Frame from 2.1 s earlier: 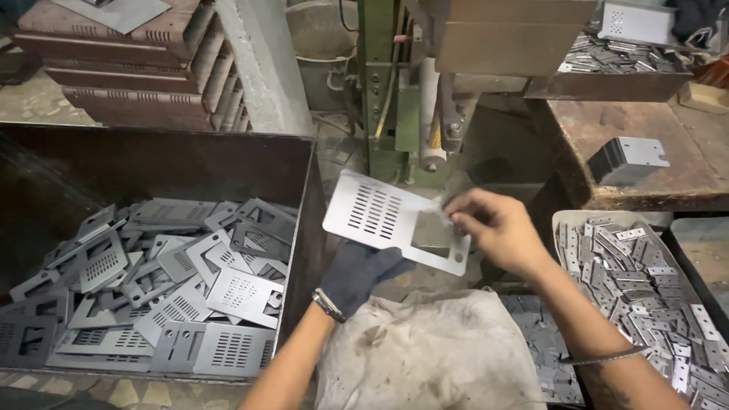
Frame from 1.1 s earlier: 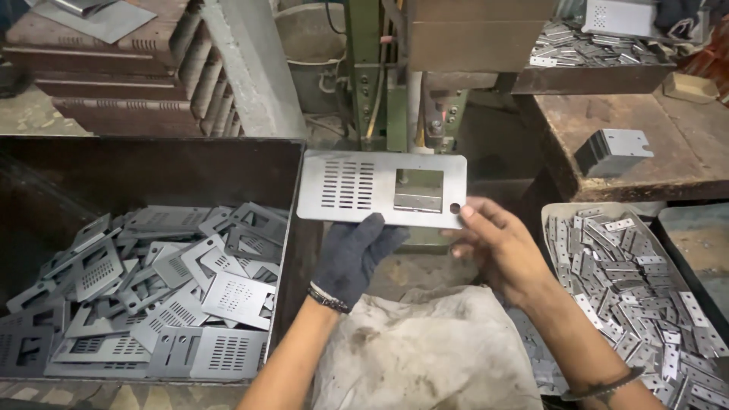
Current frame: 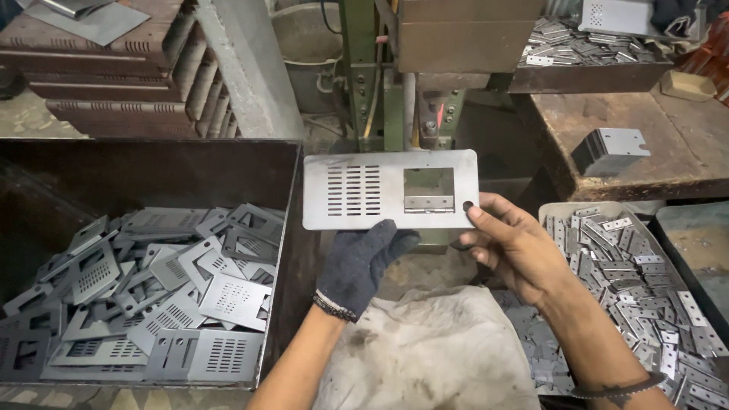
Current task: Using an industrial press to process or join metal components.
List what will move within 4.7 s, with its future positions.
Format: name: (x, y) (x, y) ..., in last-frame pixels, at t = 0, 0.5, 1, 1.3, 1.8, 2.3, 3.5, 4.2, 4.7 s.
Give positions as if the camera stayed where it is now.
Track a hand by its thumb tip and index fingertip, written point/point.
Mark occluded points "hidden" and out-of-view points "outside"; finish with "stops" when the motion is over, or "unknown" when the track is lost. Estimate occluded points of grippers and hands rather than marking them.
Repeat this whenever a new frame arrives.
gray vented metal panel: (391, 189) (393, 185) (393, 141) (393, 106) (390, 105) (400, 105) (381, 105) (376, 184) (397, 197)
small steel hinge: (429, 204) (432, 198) (434, 152) (430, 109) (434, 108) (437, 107) (411, 110) hidden hidden
left hand: (387, 223)/(392, 202) (389, 218)/(394, 197) (389, 169)/(385, 146) (392, 123)/(395, 121) (388, 126)/(387, 121) (364, 132)/(361, 124) (341, 129)/(336, 120) (346, 184)/(360, 173) unknown
right hand: (474, 210)/(464, 204) (478, 205)/(467, 201) (482, 157)/(475, 160) (479, 112)/(478, 117) (476, 107)/(471, 116) (488, 110)/(487, 116) (469, 119)/(467, 125) (625, 141)/(674, 131) (605, 152)/(667, 142)

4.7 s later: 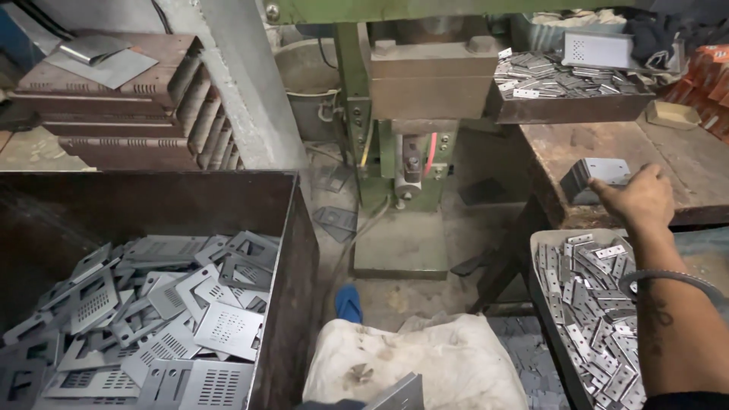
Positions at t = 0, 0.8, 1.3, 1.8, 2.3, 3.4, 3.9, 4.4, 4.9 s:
gray vented metal panel: (381, 231) (414, 254) (436, 230) (441, 238) (441, 236) (445, 234) (452, 228) (449, 175) (429, 160)
small steel hinge: hidden (399, 273) (413, 249) (414, 253) (411, 250) (415, 248) (421, 239) (417, 181) (402, 165)
small notched metal cover plate: (608, 171) (451, 238) (440, 262) (439, 269) (435, 267) (438, 264) (445, 256) (440, 199) (423, 180)
right hand: (590, 184)/(650, 174) (465, 261)/(489, 212) (451, 289)/(475, 230) (462, 255)/(463, 241) (462, 253)/(462, 240) (466, 250)/(470, 238) (474, 244)/(478, 230) (474, 179)/(479, 170) (453, 156)/(453, 151)

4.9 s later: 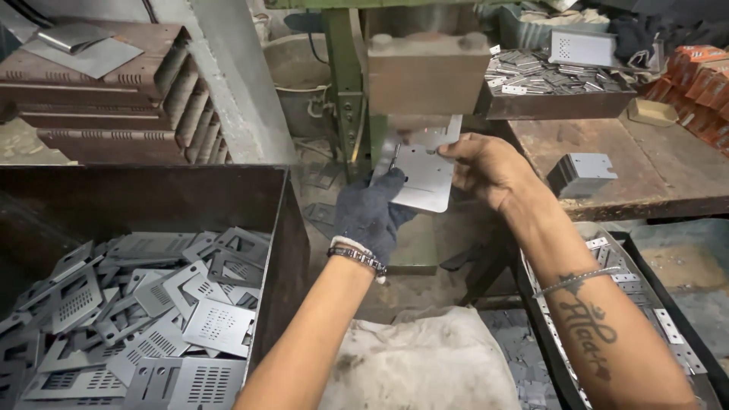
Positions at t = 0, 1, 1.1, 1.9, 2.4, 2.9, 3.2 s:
small notched metal cover plate: (419, 169) (419, 171) (419, 167) (422, 155) (420, 161) (421, 161) (423, 153)
left hand: (396, 174)/(398, 167) (400, 185)/(391, 163) (404, 189)/(390, 160) (410, 183)/(391, 157) (410, 180)/(386, 149) (409, 180)/(387, 150) (415, 170)/(387, 143)
right hand: (446, 146)/(445, 142) (446, 146)/(452, 144) (447, 142)/(452, 140) (448, 136)/(446, 127) (450, 134)/(450, 125) (452, 134)/(451, 124) (459, 121)/(452, 114)

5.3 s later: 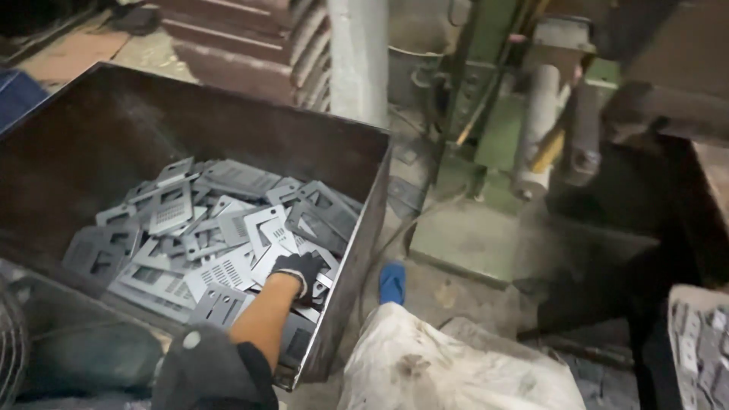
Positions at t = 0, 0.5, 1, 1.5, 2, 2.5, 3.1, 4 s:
gray vented metal panel: (319, 285) (302, 286) (316, 168) (330, 194) (526, 264) (604, 315) (592, 253) (549, 239)
small steel hinge: hidden hidden hidden (514, 284) (515, 231) (577, 276) (595, 256) (560, 257)
left hand: (311, 295)/(321, 265) (299, 265)/(301, 261) (301, 160)/(313, 150) (315, 170)/(347, 164) (528, 293)/(489, 193) (564, 329)/(571, 213) (549, 255)/(555, 249) (513, 252)/(513, 240)

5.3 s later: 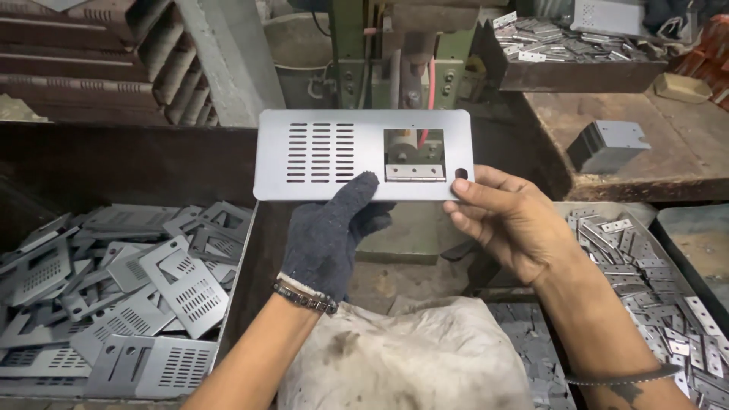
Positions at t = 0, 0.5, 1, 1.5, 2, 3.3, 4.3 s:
gray vented metal panel: (364, 155) (366, 121) (367, 82) (369, 85) (374, 81) (384, 76) (349, 79)
small steel hinge: (415, 172) (417, 134) (414, 84) (414, 91) (419, 82) (429, 82) (390, 86)
left hand: (365, 182)/(367, 171) (371, 138)/(360, 120) (371, 83)/(369, 83) (373, 86)/(378, 78) (345, 93)/(344, 88) (355, 89)/(357, 87) (315, 89)/(320, 87)
right hand: (462, 184)/(453, 177) (465, 139)/(462, 140) (460, 84)/(456, 88) (462, 89)/(458, 90) (468, 84)/(464, 86) (478, 84)/(475, 88) (448, 89)/(445, 93)

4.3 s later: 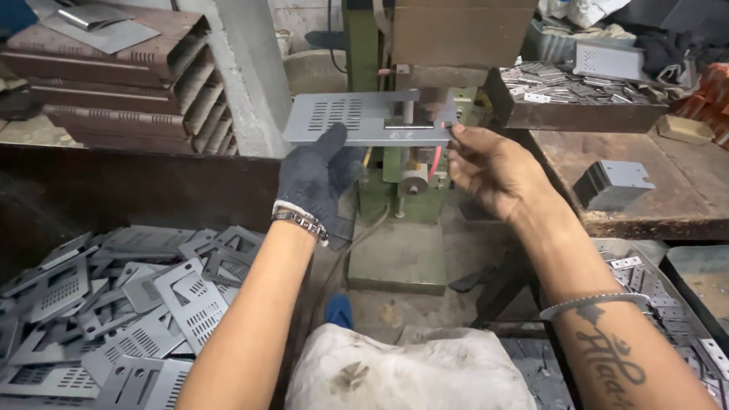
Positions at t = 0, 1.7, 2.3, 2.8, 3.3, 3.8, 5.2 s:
gray vented metal panel: (370, 118) (362, 231) (395, 251) (425, 268) (417, 235) (429, 228) (422, 234)
small steel hinge: (408, 125) (367, 231) (383, 268) (397, 302) (389, 244) (395, 242) (388, 243)
small notched metal cover plate: (627, 175) (627, 175) (632, 168) (429, 264) (409, 257) (408, 254) (397, 251)
left hand: (339, 127)/(343, 124) (332, 223)/(347, 205) unknown
right hand: (461, 129)/(458, 133) (633, 176)/(666, 175) (615, 186)/(668, 181) (441, 300)/(463, 247) (426, 286)/(462, 238) (443, 254)/(442, 251) (444, 259)/(447, 260)

